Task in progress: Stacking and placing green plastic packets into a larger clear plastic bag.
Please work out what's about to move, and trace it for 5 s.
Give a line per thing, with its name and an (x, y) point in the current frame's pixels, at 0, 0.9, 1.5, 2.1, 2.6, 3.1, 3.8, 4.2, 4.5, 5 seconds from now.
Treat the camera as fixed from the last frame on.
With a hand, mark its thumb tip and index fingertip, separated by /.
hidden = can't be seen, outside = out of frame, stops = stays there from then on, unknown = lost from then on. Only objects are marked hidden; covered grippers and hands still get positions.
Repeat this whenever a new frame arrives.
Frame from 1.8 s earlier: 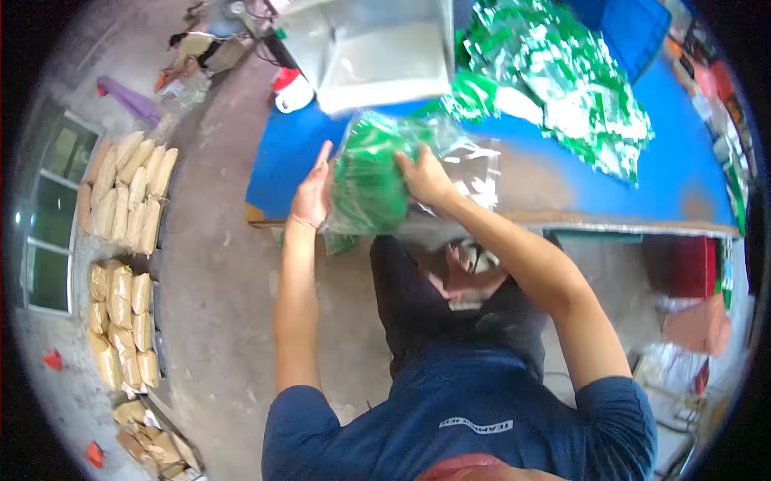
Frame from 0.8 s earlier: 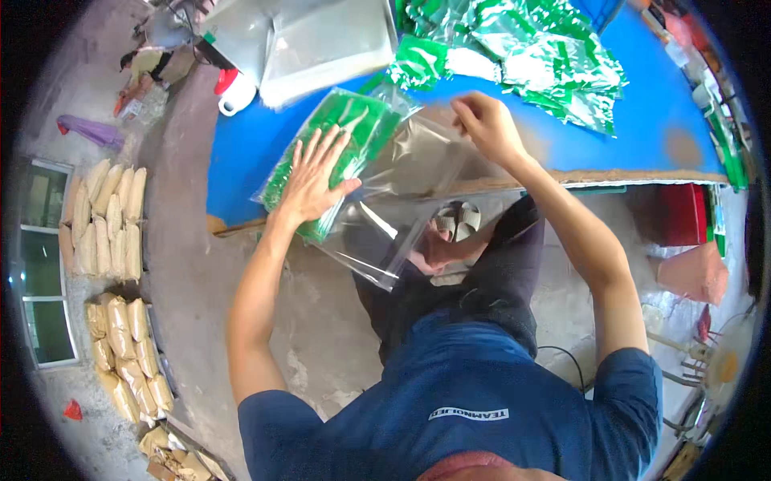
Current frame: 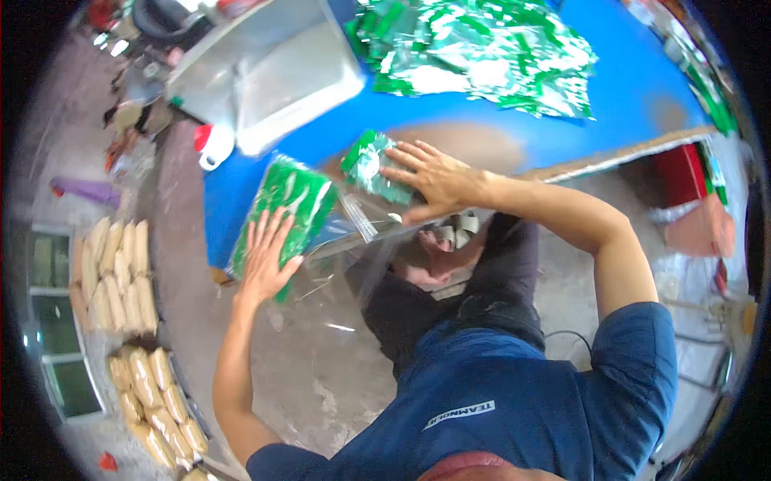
large clear plastic bag with green packets: (307, 238) (283, 225) stops
stack of green plastic packets: (378, 167) (397, 208) (392, 236) (381, 242) (403, 241) (391, 237) (385, 241) (383, 249) (375, 251) (378, 258)
loose heap of green and clear packets: (476, 51) (476, 51) (469, 64) (478, 88) stops
left hand: (298, 262)/(290, 219) (389, 223)/(388, 208) (398, 256)/(391, 239) (396, 254)/(393, 243) (415, 253)/(412, 238) (404, 254)/(405, 236) (398, 260)/(396, 244) (393, 264)/(392, 245) (384, 265)/(381, 246) (383, 280)/(379, 255)
right hand: (405, 221)/(382, 170) (431, 70)/(451, 37) (440, 120)/(450, 82) (445, 227)/(434, 192) (415, 181)/(414, 151) (435, 194)/(429, 199) (426, 224)/(407, 209) (429, 238)/(413, 224) (409, 181)/(405, 148) (391, 197)/(389, 146)

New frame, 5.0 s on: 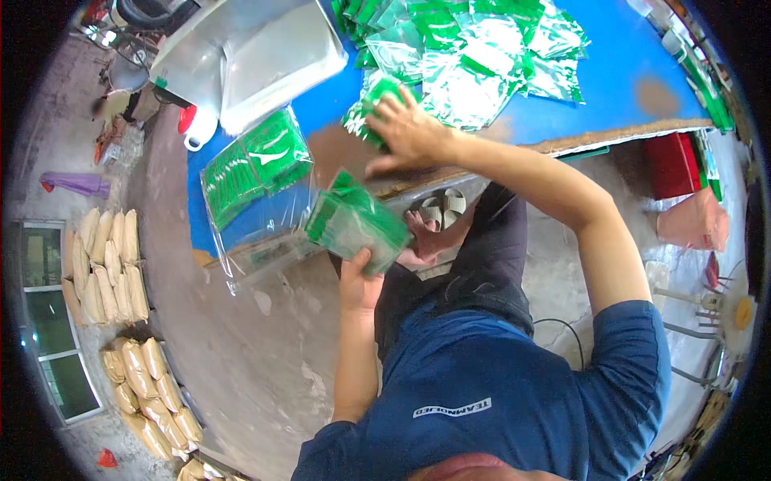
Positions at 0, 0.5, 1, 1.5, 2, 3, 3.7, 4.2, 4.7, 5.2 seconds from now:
stack of green plastic packets: (358, 225) (356, 212) (344, 225) (376, 220) (385, 225) (391, 207) (368, 202) (373, 199) (389, 197) (378, 205)
left hand: (365, 251)/(362, 225) (365, 240)/(358, 213) (358, 253)/(350, 225) (383, 251)/(381, 221) (388, 259)/(396, 230) (393, 239)/(399, 212) (372, 241)/(366, 212) (370, 238)/(372, 211) (386, 233)/(389, 210) (374, 236)/(377, 214)
right hand: (375, 165)/(375, 114) (356, 136)/(371, 142) (372, 193)/(389, 192) (436, 199)/(439, 173) (431, 168)/(434, 136) (441, 177)/(430, 185) (404, 179)/(413, 171) (415, 167)/(408, 143) (429, 114)/(442, 114) (459, 67)/(464, 55)

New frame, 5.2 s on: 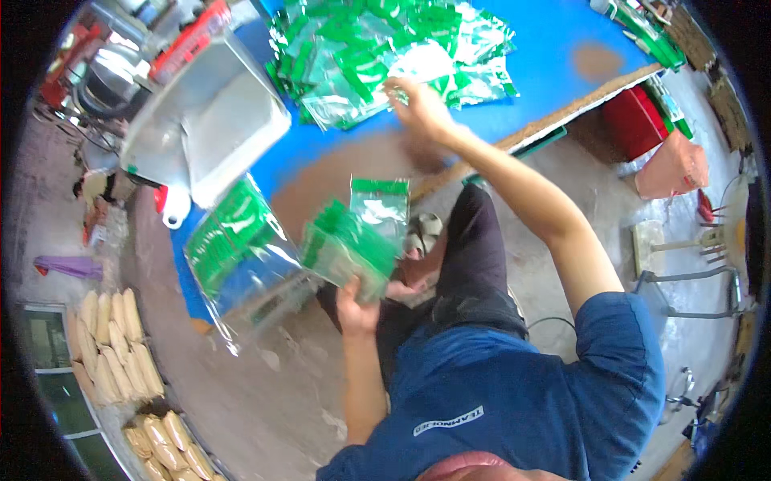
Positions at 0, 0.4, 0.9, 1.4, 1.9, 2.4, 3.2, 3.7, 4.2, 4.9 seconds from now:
stack of green plastic packets: (349, 250) (348, 253) (352, 251) (350, 260) (345, 255) (345, 267) (334, 263) (351, 262) (343, 257) (343, 270)
left hand: (352, 279)/(351, 258) (348, 295)/(356, 268) (351, 289)/(355, 265) (351, 297)/(355, 263) (340, 293)/(349, 265) (344, 293)/(362, 248) (351, 275)/(351, 255) (368, 296)/(356, 269) (354, 296)/(345, 268) (349, 309)/(350, 272)
right hand: (388, 104)/(390, 91) (380, 156)/(384, 127) (377, 197)/(375, 173) (403, 212)/(389, 184) (349, 161)/(370, 143) (375, 197)/(376, 191) (373, 288)/(348, 262) (307, 170)/(311, 142) (323, 130)/(333, 111) (357, 213)/(346, 199)

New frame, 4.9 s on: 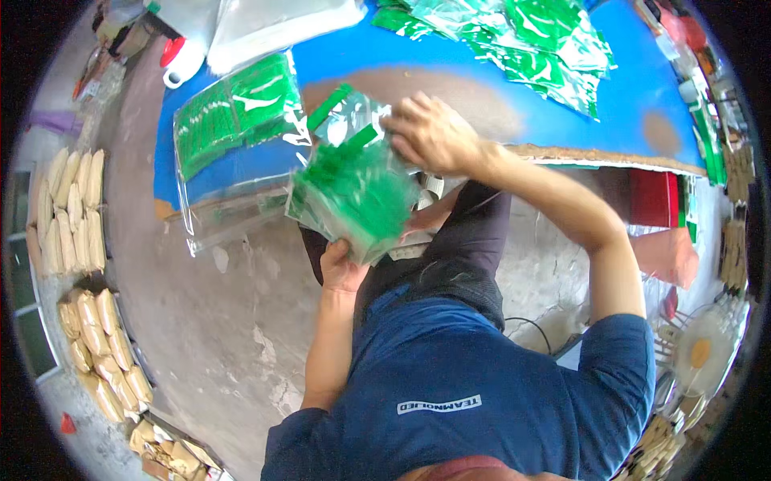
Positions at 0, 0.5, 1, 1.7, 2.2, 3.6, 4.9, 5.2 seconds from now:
stack of green plastic packets: (353, 196) (358, 173) (394, 85) (379, 77) (380, 79) (381, 90) (379, 164) (393, 159)
left hand: (345, 243)/(357, 200) (370, 228)/(356, 178) (396, 131)/(362, 63) (396, 121)/(371, 59) (395, 119)/(361, 49) (401, 138)/(395, 94) (335, 230)/(357, 158) (415, 203)/(393, 166)
right hand: (399, 141)/(392, 120) (383, 219)/(391, 111) (413, 130)/(427, 52) (396, 137)/(412, 53) (398, 127)/(414, 50) (397, 143)/(411, 89) (392, 206)/(422, 118) (429, 180)/(443, 127)

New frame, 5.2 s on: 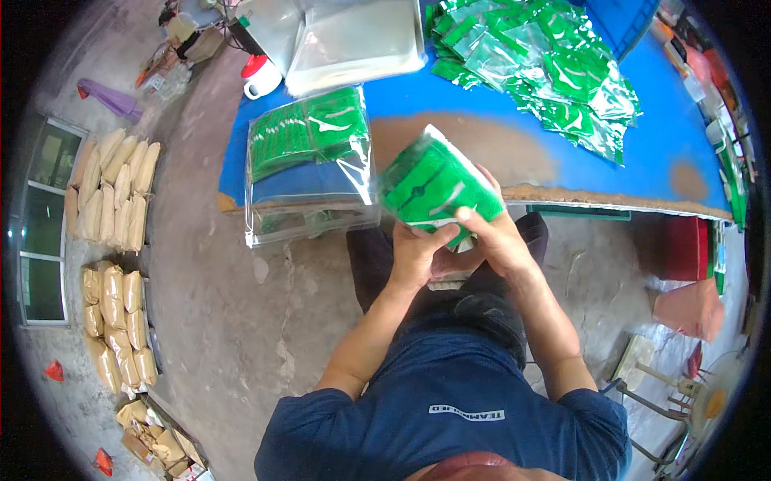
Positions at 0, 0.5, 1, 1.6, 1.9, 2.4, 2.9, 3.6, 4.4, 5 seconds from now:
large clear plastic bag with green packets: (311, 159) (311, 159) (311, 159) (320, 150) (336, 148) (370, 168) (390, 167) (376, 167) (396, 171) (410, 167)
stack of green plastic packets: (438, 189) (458, 241) (455, 229) (413, 242) (396, 190) (333, 179) (366, 168) (345, 174) (364, 182) (374, 175)
left hand: (454, 226)/(439, 195) (425, 241)/(447, 227) (320, 219)/(316, 175) (305, 186)/(303, 180) (345, 167)/(346, 159) (344, 124)/(347, 114) (355, 109)/(349, 100) (325, 143)/(324, 132) (352, 119)/(359, 118) (362, 109)/(364, 106)
right hand: (467, 205)/(482, 167) (452, 213)/(437, 206) (471, 204)/(450, 207) (409, 236)/(403, 215) (388, 176)/(385, 172) (312, 132)/(314, 136) (400, 130)/(376, 134) (353, 127)/(327, 133) (430, 115)/(429, 137) (426, 126)/(438, 134)

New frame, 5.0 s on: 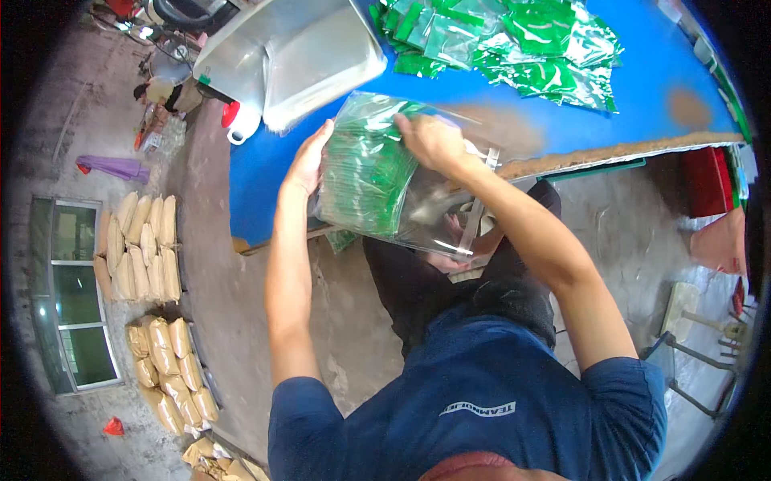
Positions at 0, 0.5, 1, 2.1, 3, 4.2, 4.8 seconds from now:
large clear plastic bag with green packets: (395, 174) (380, 180) (382, 188) (388, 194) (382, 183) (381, 185) (322, 197)
loose heap of green and clear packets: (506, 42) (506, 42) (506, 42) (506, 42) (506, 42) (506, 42) (488, 34)
left hand: (331, 134)/(336, 128) (361, 158)/(348, 113) (325, 137)/(316, 117) (356, 128)/(360, 110) (340, 160)/(333, 131) (391, 184)/(360, 141) (324, 209)/(297, 171)
right hand: (396, 131)/(412, 134) (375, 231)/(368, 223) (427, 239)/(422, 223) (413, 203)/(418, 164) (380, 220)/(380, 212) (461, 44)/outside (421, 59)/(438, 19)

